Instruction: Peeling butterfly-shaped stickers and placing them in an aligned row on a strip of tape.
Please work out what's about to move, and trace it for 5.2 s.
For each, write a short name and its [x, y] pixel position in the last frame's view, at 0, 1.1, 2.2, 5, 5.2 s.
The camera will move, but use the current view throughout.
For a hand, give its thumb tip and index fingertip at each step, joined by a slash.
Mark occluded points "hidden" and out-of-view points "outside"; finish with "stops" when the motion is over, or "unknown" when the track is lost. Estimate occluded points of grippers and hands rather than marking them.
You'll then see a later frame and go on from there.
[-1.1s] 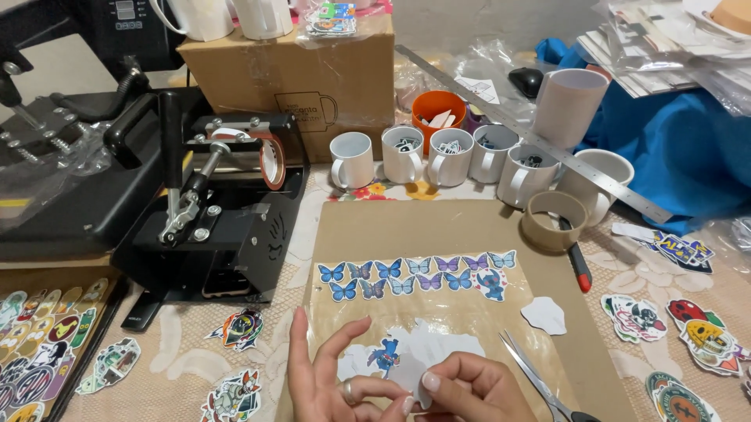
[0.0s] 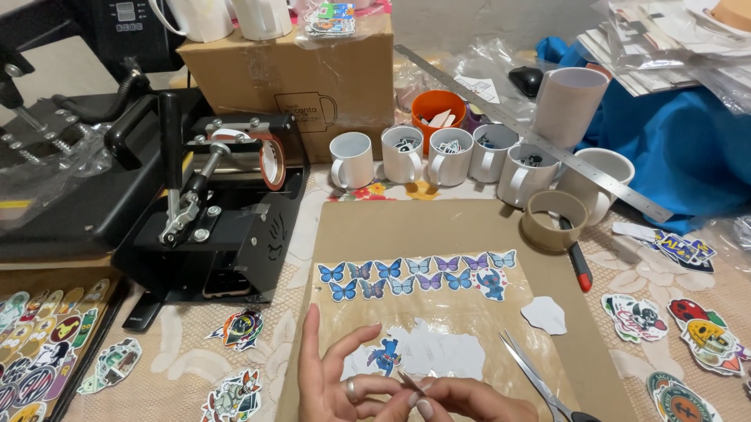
white-backed sticker cutout: [412, 384] [543, 313] stops
white-backed sticker cutout: hidden hidden [386, 386] [408, 401] [404, 397]
left hand: [414, 386]/[311, 304] [375, 399]/[318, 327] [345, 403]/[296, 327] [378, 405]/[295, 341] [397, 402]/[302, 330]
right hand: [420, 407]/[419, 398] [554, 316]/[557, 303] [407, 394]/[410, 389] [416, 398]/[421, 380] [421, 391]/[421, 395]

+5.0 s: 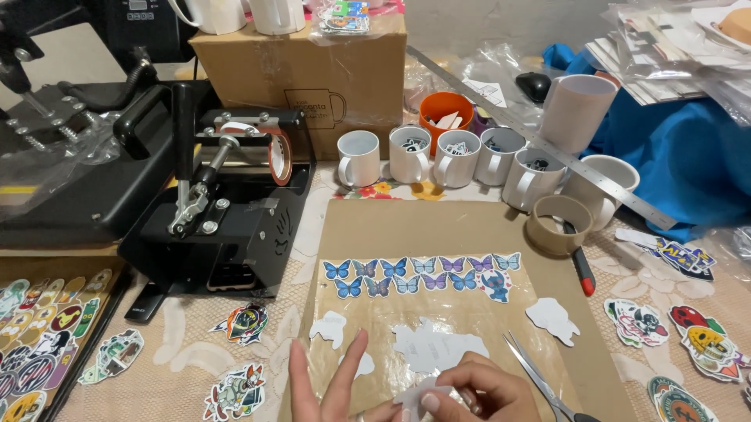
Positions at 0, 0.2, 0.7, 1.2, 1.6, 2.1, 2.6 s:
white-backed sticker cutout: [418, 400] [414, 395] [442, 391] [443, 382] stops
left hand: [389, 403]/[305, 337] [408, 400]/[312, 326] [397, 407]/[384, 348] outside/[427, 401] outside/[412, 396] outside/[408, 410] outside/[424, 406]
right hand: [424, 397]/[429, 379] [429, 390]/[429, 394] [455, 377]/[453, 366] [426, 397]/[425, 397] [437, 405]/[439, 409] [544, 410]/[540, 386] outside/[566, 393]

